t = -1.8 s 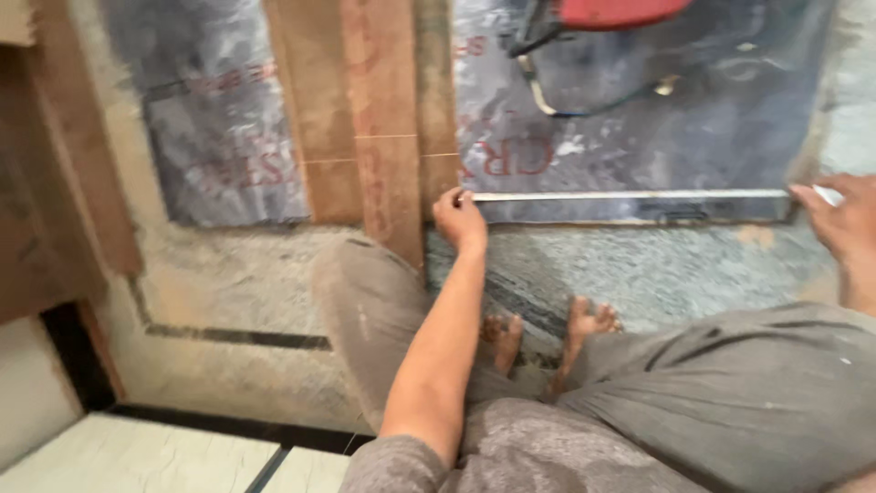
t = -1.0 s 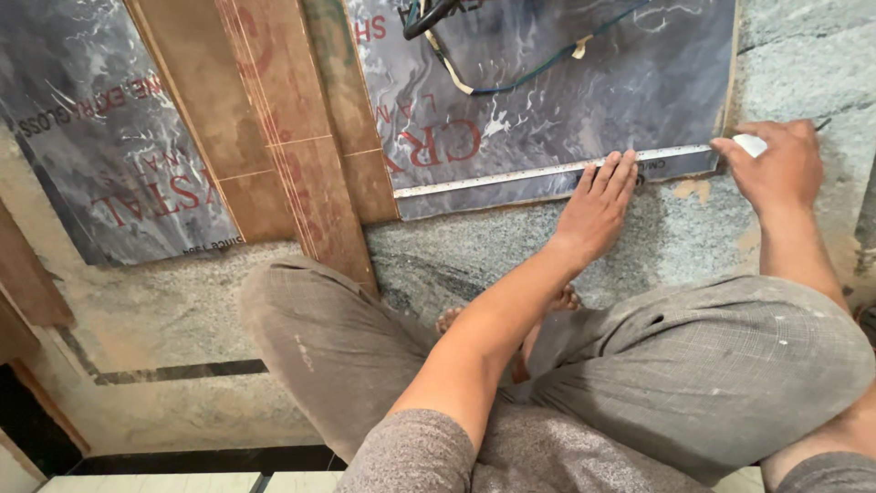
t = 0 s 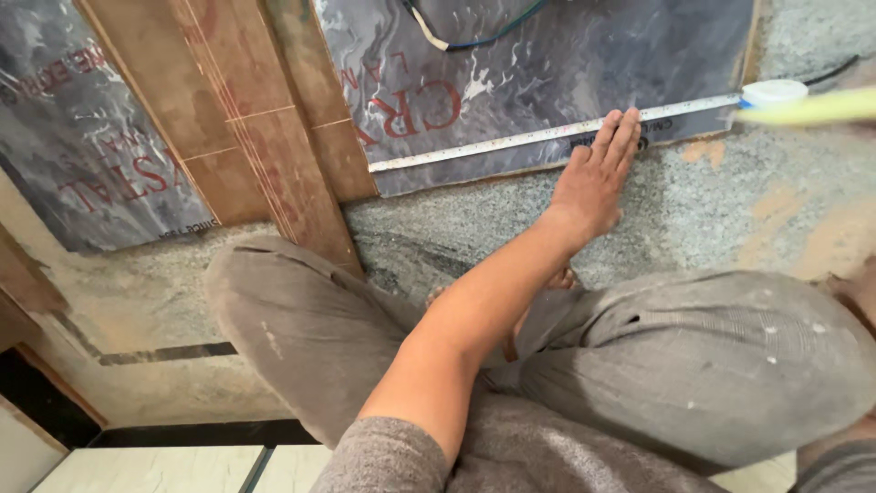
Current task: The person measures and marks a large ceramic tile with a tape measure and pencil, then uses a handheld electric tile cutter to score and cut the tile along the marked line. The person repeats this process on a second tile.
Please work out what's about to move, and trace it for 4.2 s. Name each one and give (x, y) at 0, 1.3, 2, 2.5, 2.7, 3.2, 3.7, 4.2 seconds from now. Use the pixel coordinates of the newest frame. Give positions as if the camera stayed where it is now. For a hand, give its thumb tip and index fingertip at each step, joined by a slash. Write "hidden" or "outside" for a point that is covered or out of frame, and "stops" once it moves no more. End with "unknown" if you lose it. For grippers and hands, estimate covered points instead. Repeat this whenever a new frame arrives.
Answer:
yellow pen: (814, 108) (645, 107) (642, 109) (646, 106) (645, 107) (644, 108) (644, 120) (643, 121)
left hand: (608, 206)/(631, 127) (621, 229)/(623, 146) (622, 229)/(621, 147) (621, 228)/(623, 147) (621, 229)/(624, 146) (620, 230)/(622, 150) (618, 229)/(620, 161) (618, 230)/(617, 163)
right hand: (754, 69)/(727, 53) (600, 124)/(596, 116) stops

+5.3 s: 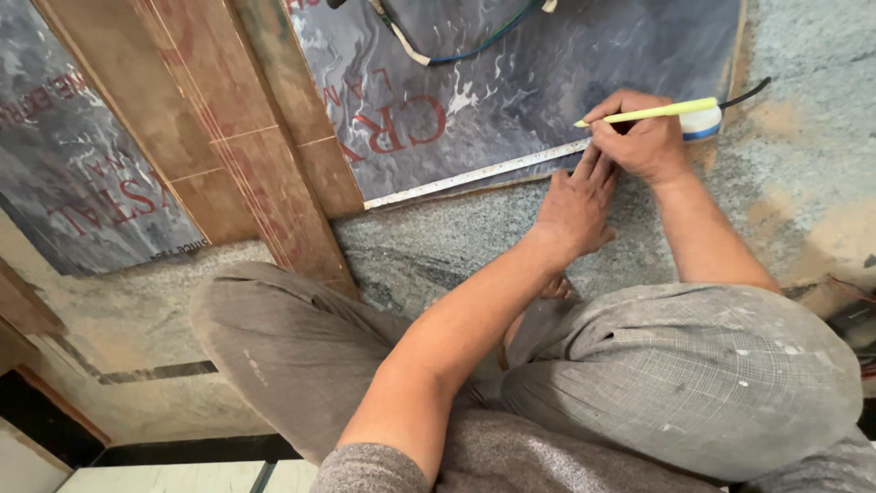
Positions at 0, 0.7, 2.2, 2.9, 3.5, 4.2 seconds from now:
white and blue tape measure: (699, 122) (693, 123) hidden outside outside outside
yellow pen: (647, 112) (628, 131) hidden outside outside outside
right hand: (593, 125)/(589, 121) (589, 132)/(586, 126) outside outside outside outside

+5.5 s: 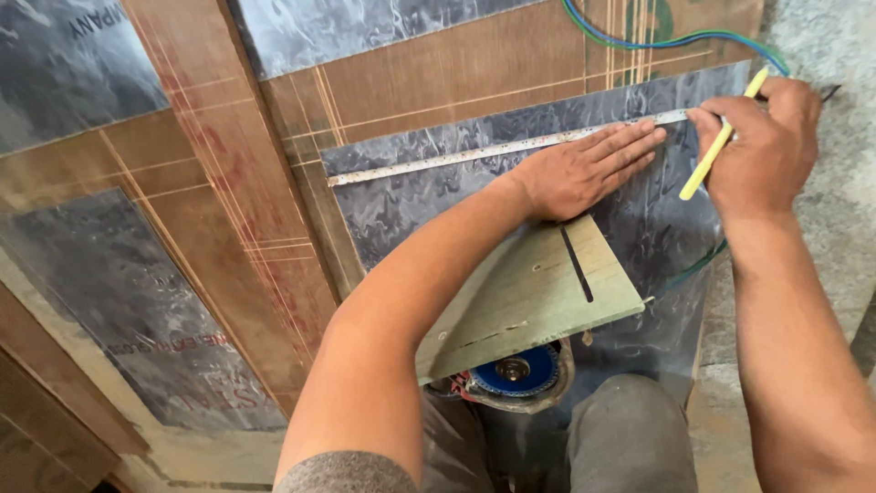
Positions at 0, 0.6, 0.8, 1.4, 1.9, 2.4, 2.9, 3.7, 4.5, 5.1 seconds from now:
white and blue tape measure: (725, 123) (580, 137) (728, 127) (726, 137) (724, 139) (725, 141) (727, 143) stops
yellow pen: (723, 134) (667, 113) (656, 105) (650, 116) (649, 120) (648, 120) (650, 124) stops
left hand: (606, 183)/(652, 146) (611, 189)/(648, 160) (610, 190)/(646, 162) (614, 191)/(634, 177) (616, 193)/(635, 178) (618, 192)/(632, 180) (621, 193)/(625, 182) stops
right hand: (704, 136)/(712, 122) (606, 132)/(597, 113) (592, 122)/(583, 117) (588, 133)/(588, 130) stops

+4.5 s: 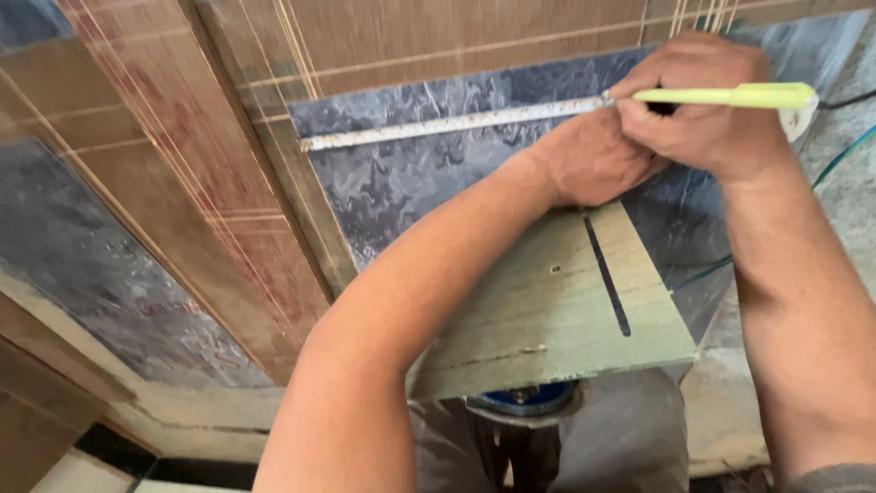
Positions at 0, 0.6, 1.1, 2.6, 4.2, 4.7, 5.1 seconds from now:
white and blue tape measure: (797, 120) (799, 121) (803, 115) (672, 118) (804, 380) stops
yellow pen: (714, 97) (717, 93) (750, 79) (700, 146) hidden hidden hidden
red electric tile cutter with blue blade and green base plate: (531, 360) (531, 360) (531, 360) (531, 360) (531, 360) (525, 336) (645, 377)
long plywood plank with red print: (219, 171) (219, 171) (219, 171) (219, 171) (300, 272) (267, 191) (237, 147)
left hand: (649, 165)/(657, 147) (649, 166)/(656, 151) (647, 169)/(671, 146) (622, 155)/(663, 127) (364, 388)/(327, 383) (365, 373)/(335, 368) (384, 365)/(316, 367)
right hand: (625, 97)/(628, 97) (626, 91)/(628, 91) (651, 77)/(647, 78) (677, 123)/(707, 76) outside (537, 293)/(531, 279) (696, 340)/(706, 292)

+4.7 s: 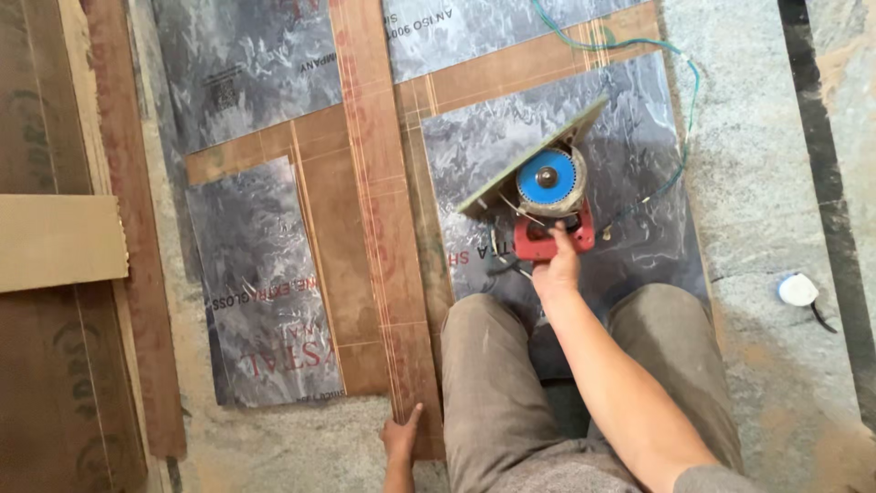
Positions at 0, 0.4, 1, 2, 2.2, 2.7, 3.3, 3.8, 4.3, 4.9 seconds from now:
red electric tile cutter with blue blade and green base plate: (549, 189) (614, 170) outside (870, 218) stops
long plywood plank with red print: (385, 219) (380, 182) (369, 143) (381, 185) (378, 187) (347, 243) (458, 204) (478, 206) (519, 202) (561, 204)
left hand: (427, 397)/(395, 411) (444, 390)/(382, 395) (440, 374)/(386, 359) (450, 410)/(376, 392) (440, 420)/(371, 400) (412, 434)/(324, 416) (527, 327)/(449, 321) (501, 280)/(464, 265) (548, 283)/(515, 259) (558, 271)/(534, 251)
right hand: (560, 216)/(556, 216) (657, 197)/(652, 175) outside unknown

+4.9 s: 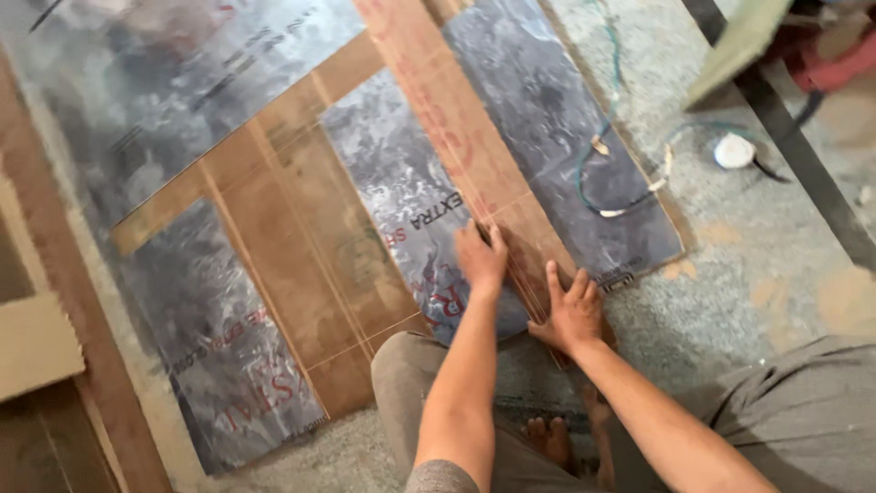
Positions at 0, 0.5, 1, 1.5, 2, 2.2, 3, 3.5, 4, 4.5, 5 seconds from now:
long plywood plank with red print: (468, 148) (488, 194) (491, 192) (492, 205) (480, 213) (479, 212) (481, 223) (479, 220) (496, 224) stops
left hand: (497, 221)/(469, 210) (497, 233)/(463, 213) (492, 233)/(460, 213) (479, 232)/(449, 210) (459, 232)/(440, 217) (447, 232)/(441, 223) (454, 234)/(445, 227) (453, 232)/(443, 226) (483, 231)/(450, 217) stops
right hand: (531, 327)/(553, 259) (525, 343)/(568, 308) (526, 345)/(568, 317) (518, 350)/(555, 323) (509, 357)/(553, 325) (510, 358)/(554, 326) (544, 325)/(575, 289) (517, 364)/(560, 322) (535, 355)/(567, 315) stops

